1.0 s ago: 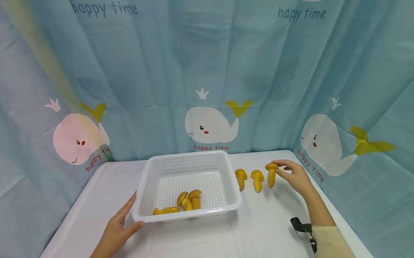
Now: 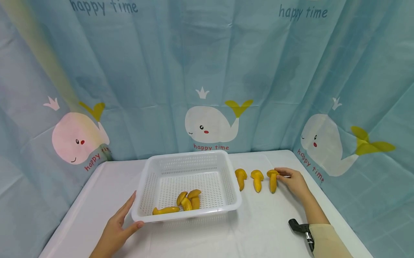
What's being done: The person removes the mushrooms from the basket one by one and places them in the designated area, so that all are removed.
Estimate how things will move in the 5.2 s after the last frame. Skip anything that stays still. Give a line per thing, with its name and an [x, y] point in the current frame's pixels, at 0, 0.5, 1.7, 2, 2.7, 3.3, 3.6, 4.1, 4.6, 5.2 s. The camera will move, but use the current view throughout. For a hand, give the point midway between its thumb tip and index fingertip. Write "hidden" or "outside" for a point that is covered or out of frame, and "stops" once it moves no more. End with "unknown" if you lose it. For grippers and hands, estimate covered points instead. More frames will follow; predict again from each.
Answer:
right hand: [273, 173] [273, 174] [268, 165] [255, 162] [218, 168] [193, 178] [182, 183] [164, 193] [152, 205] [150, 212]

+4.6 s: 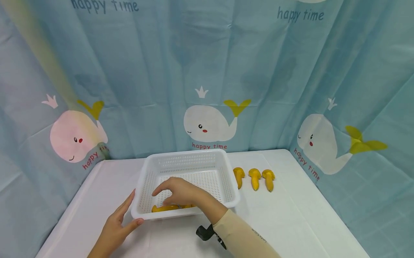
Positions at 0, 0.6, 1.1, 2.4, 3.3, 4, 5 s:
yellow mushroom: [164, 209] [164, 209] [158, 209] [157, 193] [193, 171] [235, 169] [244, 192]
right hand: [152, 203] [149, 210] [149, 211] [148, 193] [188, 171] [232, 170] [239, 187]

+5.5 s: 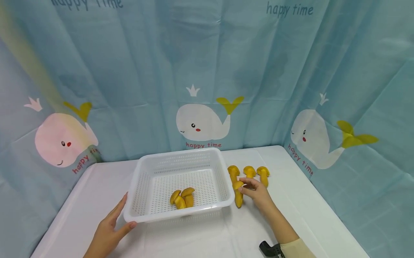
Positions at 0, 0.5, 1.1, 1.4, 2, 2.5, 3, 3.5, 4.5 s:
right hand: [236, 186] [236, 189] [236, 190] [235, 191] [237, 176] [215, 165] [195, 170] [180, 178] [181, 192]

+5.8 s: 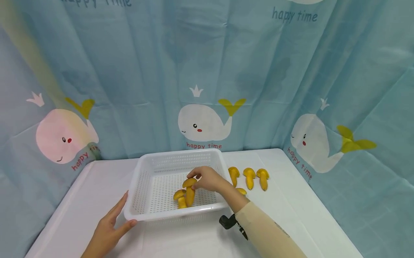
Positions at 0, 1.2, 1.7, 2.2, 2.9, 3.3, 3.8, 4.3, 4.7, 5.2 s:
yellow mushroom: [190, 191] [221, 182] [238, 186] [249, 193] [254, 196] [256, 198] stops
right hand: [184, 185] [219, 174] [236, 180] [246, 186] [251, 190] [253, 192] [251, 194] [250, 193] [251, 194] [253, 191]

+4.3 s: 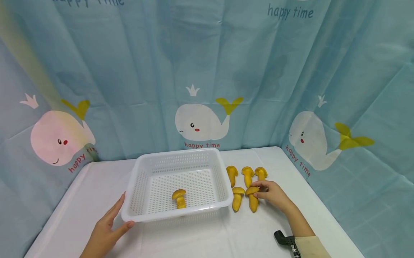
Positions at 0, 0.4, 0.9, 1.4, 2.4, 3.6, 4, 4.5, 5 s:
right hand: [248, 192] [250, 192] [252, 190] [249, 181] [213, 170] [171, 185] [168, 187] [171, 191] [172, 195]

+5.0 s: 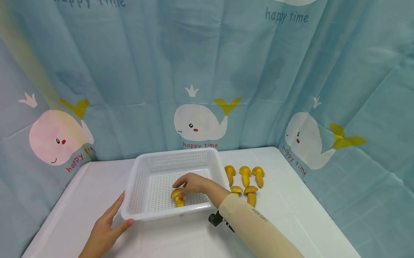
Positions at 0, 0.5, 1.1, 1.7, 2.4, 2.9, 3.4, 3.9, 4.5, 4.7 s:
yellow mushroom: [178, 198] [178, 198] [177, 194] [175, 188] [184, 181] [195, 180] [208, 180] [223, 181] [232, 179] [234, 179]
right hand: [171, 194] [171, 196] [169, 190] [168, 183] [178, 175] [190, 173] [204, 173] [220, 174] [230, 172] [233, 172]

